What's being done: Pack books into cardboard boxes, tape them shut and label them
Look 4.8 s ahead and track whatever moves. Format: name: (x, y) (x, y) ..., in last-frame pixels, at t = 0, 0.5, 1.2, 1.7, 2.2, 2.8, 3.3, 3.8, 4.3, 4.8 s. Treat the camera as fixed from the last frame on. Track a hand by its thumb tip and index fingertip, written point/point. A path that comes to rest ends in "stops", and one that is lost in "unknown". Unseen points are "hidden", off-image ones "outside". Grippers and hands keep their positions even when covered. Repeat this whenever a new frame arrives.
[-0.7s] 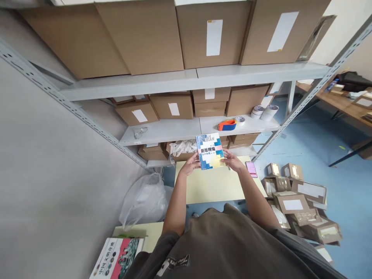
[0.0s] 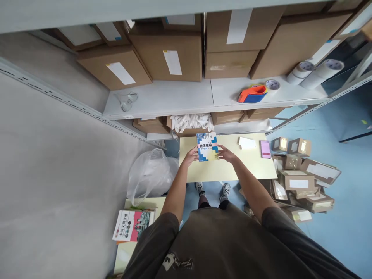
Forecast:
blue and white book: (208, 146) (206, 150) (188, 148) stops
orange and blue tape dispenser: (253, 94) (253, 94) (253, 94) (253, 94) (253, 93) (260, 104) (262, 160) (258, 162) (260, 167) (260, 167)
left hand: (200, 156)/(197, 146) (199, 154)/(198, 153) (187, 149)/(185, 144) (223, 129)/(221, 123) (240, 121)/(235, 113) (215, 133)/(213, 127) (217, 149)/(216, 143) (228, 163)/(225, 158) (206, 163)/(201, 158) (151, 196)/(146, 193)
right hand: (218, 154)/(216, 146) (212, 153)/(212, 152) (203, 150)/(204, 144) (248, 137)/(248, 128) (255, 99)/(250, 90) (259, 112)/(258, 107) (261, 166)/(261, 161) (256, 166)/(255, 163) (235, 151)/(234, 140) (175, 172)/(165, 167)

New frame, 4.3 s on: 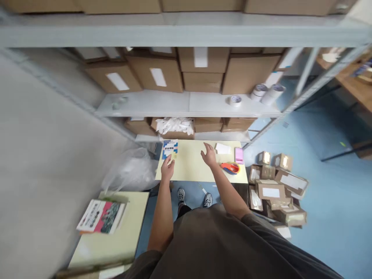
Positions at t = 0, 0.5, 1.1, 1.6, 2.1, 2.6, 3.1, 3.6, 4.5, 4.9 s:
white foam wrapping sheet: hidden hidden hidden hidden hidden (107, 183) (84, 174) (143, 169) (168, 151) (166, 152)
left hand: (174, 159)/(171, 156) (119, 186)/(116, 184) (110, 178)/(102, 173) (118, 179)/(109, 175) (114, 183)/(106, 178) (110, 185)/(107, 180) (107, 174)/(97, 167) (139, 153)/(142, 153) (138, 138)/(149, 140) (147, 143)/(148, 143)
right hand: (202, 152)/(203, 142) (146, 166)/(138, 161) (128, 172)/(128, 171) (138, 177)/(138, 176) (136, 177)/(136, 176) (127, 177)/(126, 177) (122, 168)/(112, 167) (168, 161)/(164, 156) (206, 146)/(207, 146) (204, 142)/(205, 142)

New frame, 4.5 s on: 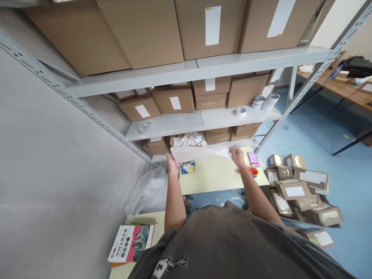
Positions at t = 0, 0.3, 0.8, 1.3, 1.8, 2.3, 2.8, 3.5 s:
white foam wrapping sheet: (203, 153) (199, 156) (203, 164) (209, 174) (210, 171) (207, 173) stops
left hand: (171, 149)/(178, 151) (176, 154)/(175, 155) (183, 171)/(182, 172) unknown
right hand: (230, 148)/(229, 148) (226, 145)/(225, 146) (229, 159)/(231, 161) (229, 168)/(233, 167) (224, 181)/(224, 175) (215, 174)/(215, 169) (192, 166)/(191, 161) (192, 165)/(194, 166)

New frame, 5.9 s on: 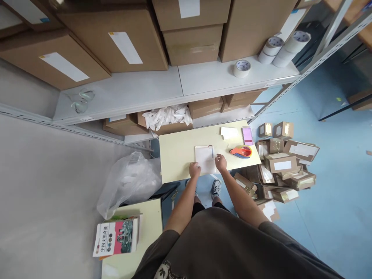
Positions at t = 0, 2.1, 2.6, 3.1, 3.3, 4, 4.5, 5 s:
blue and white book: (205, 158) (168, 148) (166, 147) (172, 149) stops
white foam wrapping sheet: (205, 160) (168, 149) (166, 148) (173, 150) stops
right hand: (215, 159)/(215, 156) (173, 149)/(174, 147) (174, 152)/(175, 149) (185, 171)/(182, 163) (182, 187)/(177, 178) outside outside outside

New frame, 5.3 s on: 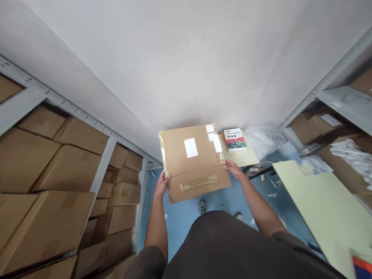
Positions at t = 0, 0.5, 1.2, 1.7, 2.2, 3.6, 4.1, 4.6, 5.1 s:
cardboard box with white labels and old tape: (195, 161) (292, 153) (362, 171) outside outside outside outside outside outside
left hand: (172, 175)/(170, 167) (243, 156)/(240, 143) (312, 150)/(312, 150) (336, 165)/(329, 161) outside (355, 167)/(353, 148) (362, 169)/(360, 158) (354, 169)/(350, 164) (354, 173)/(353, 168)
right hand: (224, 167)/(223, 163) (322, 188)/(320, 182) (355, 221)/(352, 221) (309, 203)/(323, 194) outside outside outside outside outside

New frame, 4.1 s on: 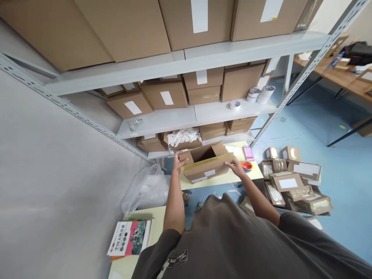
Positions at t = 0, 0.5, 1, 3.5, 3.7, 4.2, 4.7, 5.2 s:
orange and blue tape dispenser: (246, 166) (246, 166) (246, 166) hidden (240, 165) (245, 164) (225, 160) (226, 161)
cardboard box with white labels and old tape: (206, 163) (207, 164) (208, 165) (208, 168) (208, 169) (210, 169) (214, 171) (217, 171)
left hand: (189, 158)/(182, 153) (188, 161)/(185, 159) (191, 163)/(188, 159) (194, 166)/(187, 163) (194, 167)/(187, 164) (196, 165)/(187, 166) (203, 164)/(194, 162) (206, 161)/(198, 158)

